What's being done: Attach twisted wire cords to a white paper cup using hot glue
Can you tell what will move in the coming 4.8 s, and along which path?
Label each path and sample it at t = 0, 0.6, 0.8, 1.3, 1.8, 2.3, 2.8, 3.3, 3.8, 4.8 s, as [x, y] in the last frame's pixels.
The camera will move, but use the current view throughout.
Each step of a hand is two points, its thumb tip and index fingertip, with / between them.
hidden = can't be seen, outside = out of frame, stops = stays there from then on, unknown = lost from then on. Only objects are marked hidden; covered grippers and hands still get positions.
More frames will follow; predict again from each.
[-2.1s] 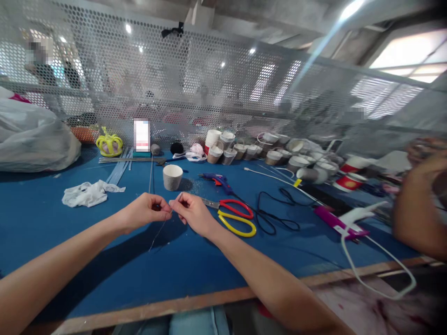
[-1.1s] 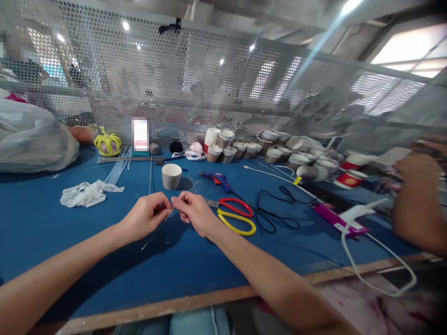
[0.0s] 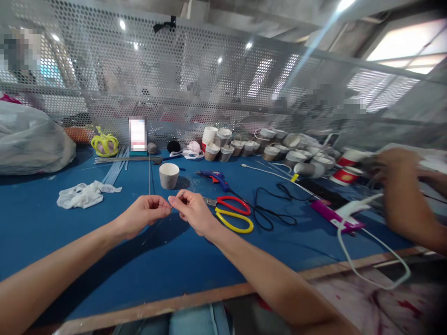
thin twisted wire: [162, 218] [163, 220] [164, 219] [165, 220] [166, 222] [169, 226] [168, 222] stops

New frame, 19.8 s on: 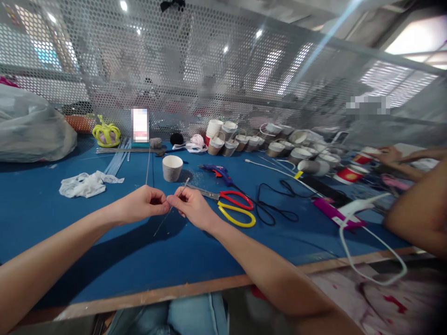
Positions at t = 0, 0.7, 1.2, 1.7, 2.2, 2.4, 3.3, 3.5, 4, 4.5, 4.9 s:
right hand: [165, 198]/[176, 204] [168, 195]/[177, 202] [170, 192]/[175, 199] [172, 191]/[175, 198] [167, 195]/[174, 200] [168, 195]/[173, 200] [170, 192]/[179, 199] [170, 192]/[180, 200] [168, 197]/[175, 201] stops

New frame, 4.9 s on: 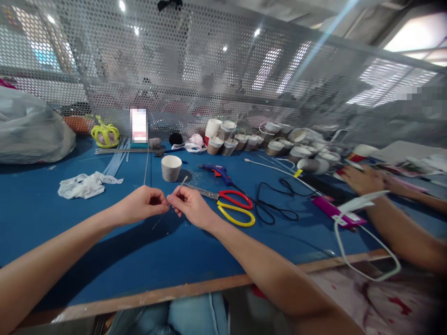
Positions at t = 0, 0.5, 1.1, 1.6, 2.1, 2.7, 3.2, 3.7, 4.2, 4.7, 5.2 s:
thin twisted wire: [170, 202] [168, 203] [169, 203] [169, 204] [171, 201] [168, 194] [163, 192] stops
left hand: [170, 207]/[163, 212] [173, 208]/[166, 213] [170, 208]/[165, 213] [171, 208]/[166, 213] [171, 208]/[164, 212] [170, 201]/[166, 205] [168, 198]/[164, 203] [164, 200]/[160, 206] [163, 197]/[159, 202] [167, 198]/[159, 202] [167, 198]/[160, 202]
right hand: [166, 197]/[172, 202] [166, 197]/[168, 200] [165, 197]/[173, 204] [165, 198]/[170, 202] [164, 197]/[172, 202] [164, 189]/[172, 195] [159, 186]/[164, 191] [161, 188]/[166, 194] stops

